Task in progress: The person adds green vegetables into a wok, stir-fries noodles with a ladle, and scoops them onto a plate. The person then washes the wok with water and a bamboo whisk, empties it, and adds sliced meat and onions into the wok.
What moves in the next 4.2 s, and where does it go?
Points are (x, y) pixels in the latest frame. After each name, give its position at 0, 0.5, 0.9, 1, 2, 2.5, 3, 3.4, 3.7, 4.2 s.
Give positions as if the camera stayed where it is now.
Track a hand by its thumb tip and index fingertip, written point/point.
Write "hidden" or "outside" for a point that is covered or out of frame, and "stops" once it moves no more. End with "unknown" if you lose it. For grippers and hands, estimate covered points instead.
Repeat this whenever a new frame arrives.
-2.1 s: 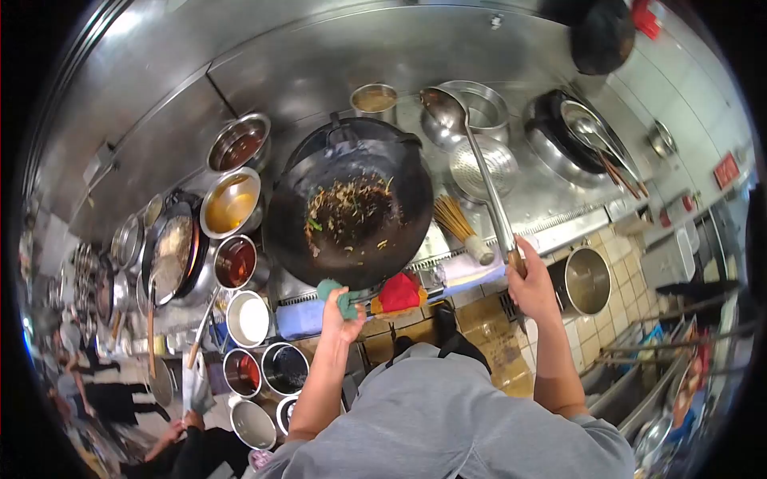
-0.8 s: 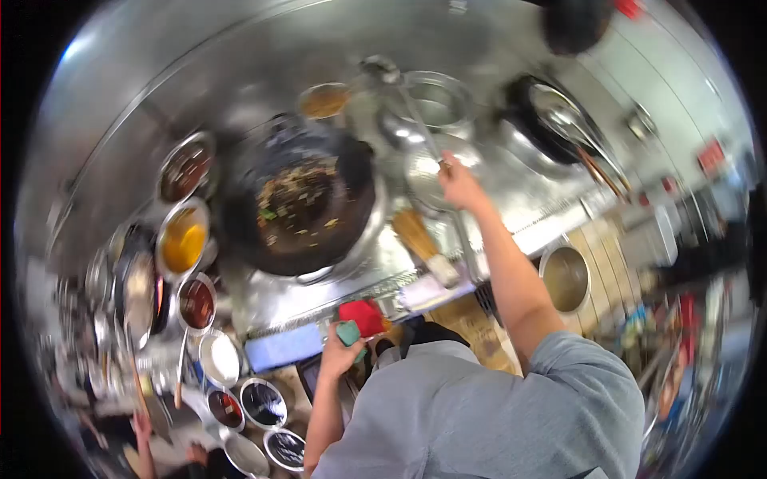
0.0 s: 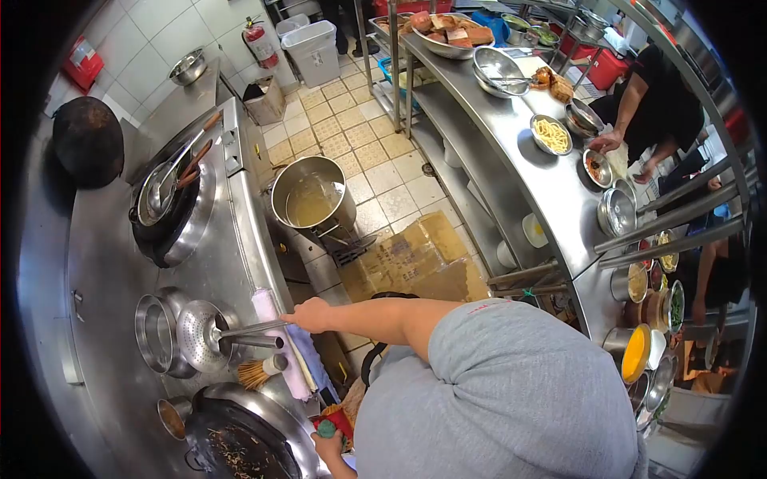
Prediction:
black wok: (240, 445) (240, 445) (240, 445) (240, 445) (240, 445) (240, 459) stops
steel ladle with wooden handle: (254, 328) (249, 332) (255, 328) (255, 328) (255, 328) (211, 310) (150, 350) (156, 417) (194, 447) (212, 411)
left hand: (340, 433)/(316, 434) (340, 432)/(314, 436) (333, 432)/(311, 435) (322, 434)/(300, 428) (276, 476)/(273, 478) (277, 462)/(283, 464) (277, 463)/(272, 461) stops
right hand: (304, 322)/(282, 319) (271, 325)/(256, 316) (247, 444)/(246, 439) outside/(277, 469) (227, 407)/(225, 409) (244, 312)/(236, 302) (138, 344)/(137, 341) (144, 412)/(145, 414) (187, 440)/(200, 456) (262, 408)/(241, 391)

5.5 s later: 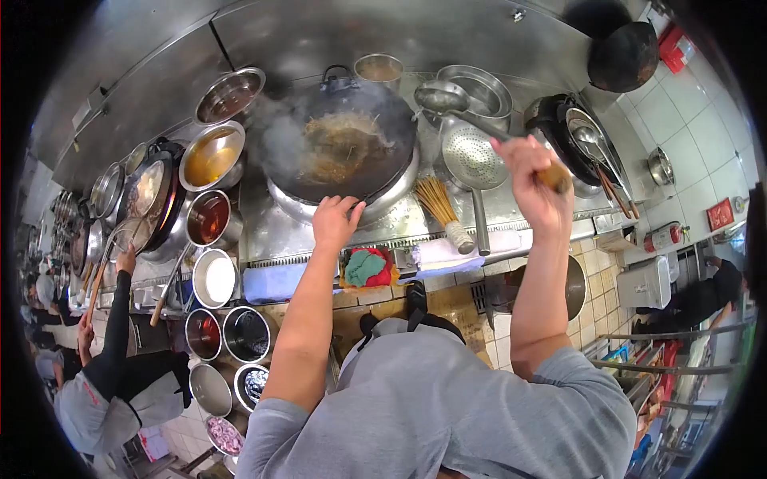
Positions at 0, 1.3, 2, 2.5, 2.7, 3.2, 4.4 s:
black wok: (338, 144) (329, 147) (311, 143) (312, 144) (316, 145) (311, 143) (312, 140)
steel ladle with wooden handle: (485, 127) (389, 181) stops
bamboo whisk: (443, 214) (440, 211) (337, 175) (315, 129) (313, 150) (309, 136) (325, 116)
right hand: (538, 141)/(493, 137) (451, 240)/(456, 216) (362, 186)/(350, 168) (324, 141)/(325, 135) (322, 164)/(322, 153) (316, 152)/(320, 144) (330, 130)/(338, 133)

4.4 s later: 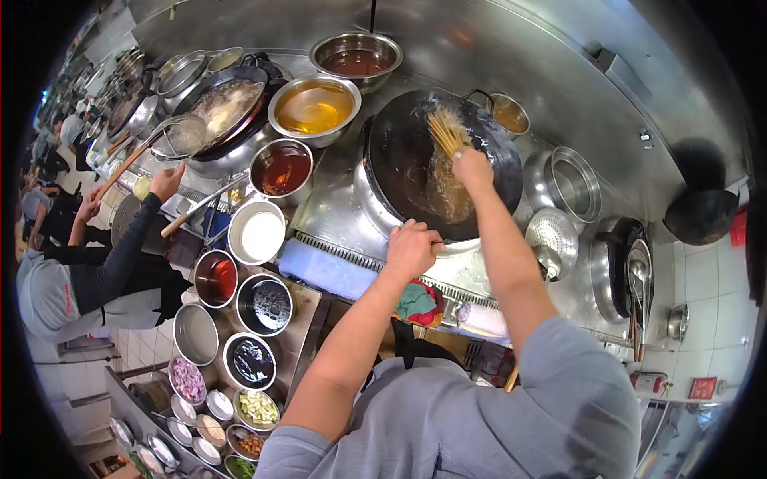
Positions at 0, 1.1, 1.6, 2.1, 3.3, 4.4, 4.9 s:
black wok: (441, 164) (448, 165) (454, 168) (461, 179) (439, 189) (468, 175) (461, 174)
steel ladle with wooden handle: (545, 273) (545, 273) (545, 273) (545, 273) (545, 273) (616, 244) (619, 216)
bamboo whisk: (449, 137) (446, 178) (430, 187) (550, 198) (522, 230) (508, 281) (508, 281)
left hand: (441, 247)/(438, 243) (444, 243)/(429, 242) (413, 229)/(402, 232) (403, 219)/(398, 230) (341, 206)/(332, 221) (405, 259)/(408, 272) (455, 243)/(448, 236)
right hand: (455, 160)/(459, 165) (474, 200)/(472, 199) (458, 212)/(456, 208) (565, 226)/(566, 220) (520, 282)/(542, 262) (582, 260)/(584, 260) (619, 214)/(619, 213)

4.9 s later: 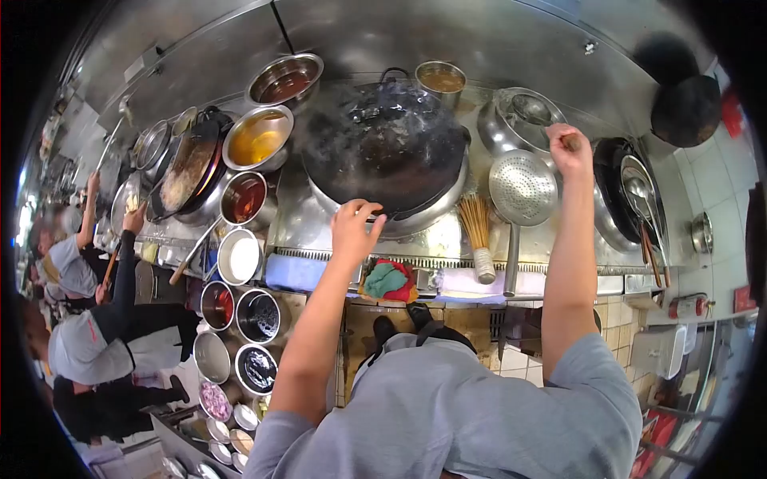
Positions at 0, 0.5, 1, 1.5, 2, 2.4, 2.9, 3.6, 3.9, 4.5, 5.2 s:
steel ladle with wooden handle: (549, 123) (502, 176) (420, 201) (485, 124) (547, 129) (555, 119) (508, 181) (526, 256) (522, 269) stops
bamboo whisk: (478, 237) (478, 237) (478, 237) (478, 237) (478, 237) (478, 237) (478, 237) (478, 237) (476, 230) (411, 179) (381, 145)
left hand: (378, 211)/(371, 208) (396, 222)/(385, 219) (397, 223)/(386, 220) (399, 222)/(386, 221) (401, 221)/(388, 223) (401, 223)/(398, 216) (401, 222)/(394, 215) (396, 222)/(388, 220) stops
right hand: (565, 126)/(566, 125) (558, 206)/(526, 195) (465, 244)/(447, 239) (498, 173)/(499, 170) (563, 126)/(563, 128) (591, 133)/(559, 117) (536, 237)/(521, 223) (501, 282)/(515, 267) (479, 268)/(491, 241) (435, 166)/(427, 155) (399, 147)/(404, 144)

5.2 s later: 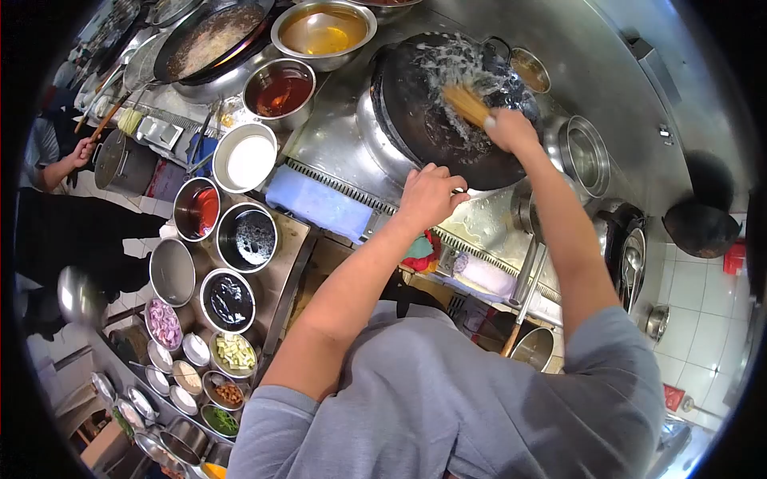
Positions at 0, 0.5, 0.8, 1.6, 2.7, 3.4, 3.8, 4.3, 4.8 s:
black wok: (458, 110) (461, 111) (471, 112) (484, 115) (468, 101) (463, 102) (466, 101) (474, 107) (476, 105)
bamboo whisk: (470, 108) (475, 118) (485, 129) (450, 72) (471, 142) (463, 111) (474, 93) (449, 97) (424, 104)
left hand: (464, 198)/(460, 190) (465, 198)/(461, 192) (466, 198)/(461, 192) (465, 199)/(460, 192) (448, 190)/(443, 183) (449, 188)/(439, 181) (451, 187)/(436, 183) (444, 185)/(430, 181) (445, 182)/(431, 178)
right hand: (494, 123)/(495, 120) (495, 123)/(498, 120) (515, 142)/(514, 136) (461, 100)/(462, 98) (500, 161)/(496, 149) (481, 133)/(482, 135) (489, 121)/(491, 118) (463, 130)/(464, 124) (442, 139)/(443, 127)

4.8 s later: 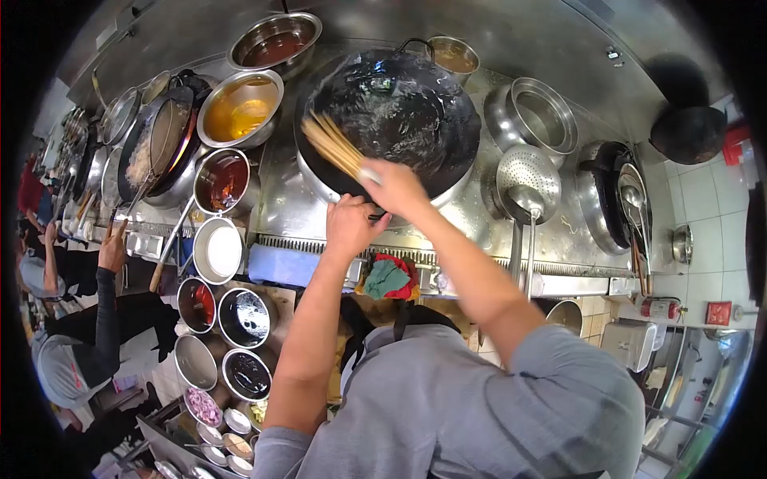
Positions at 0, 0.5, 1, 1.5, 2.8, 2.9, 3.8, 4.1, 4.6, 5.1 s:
black wok: (387, 128) (381, 130) (382, 130) (389, 137) (374, 158) (387, 162) (388, 135) (384, 136) (414, 142) (429, 169)
bamboo whisk: (339, 150) (381, 145) (370, 152) (509, 124) (448, 144) (501, 97) (451, 96) (349, 161) (534, 180) (491, 280)
left hand: (385, 216)/(372, 217) (386, 214)/(370, 217) (393, 212)/(378, 218) (355, 205)/(355, 215) (291, 209)/(284, 228) (312, 217)/(307, 236) (363, 201)/(369, 208) (366, 201)/(374, 210) (388, 212)/(382, 210) (408, 220)/(404, 207)
right hand: (366, 177)/(364, 164) (417, 160)/(415, 158) (400, 171)/(400, 168) (527, 145)/(522, 141) (473, 209)/(480, 168) (523, 168)/(537, 127) (474, 127)/(475, 116) (388, 190)/(380, 166) (522, 213)/(541, 199) (501, 315)/(519, 300)

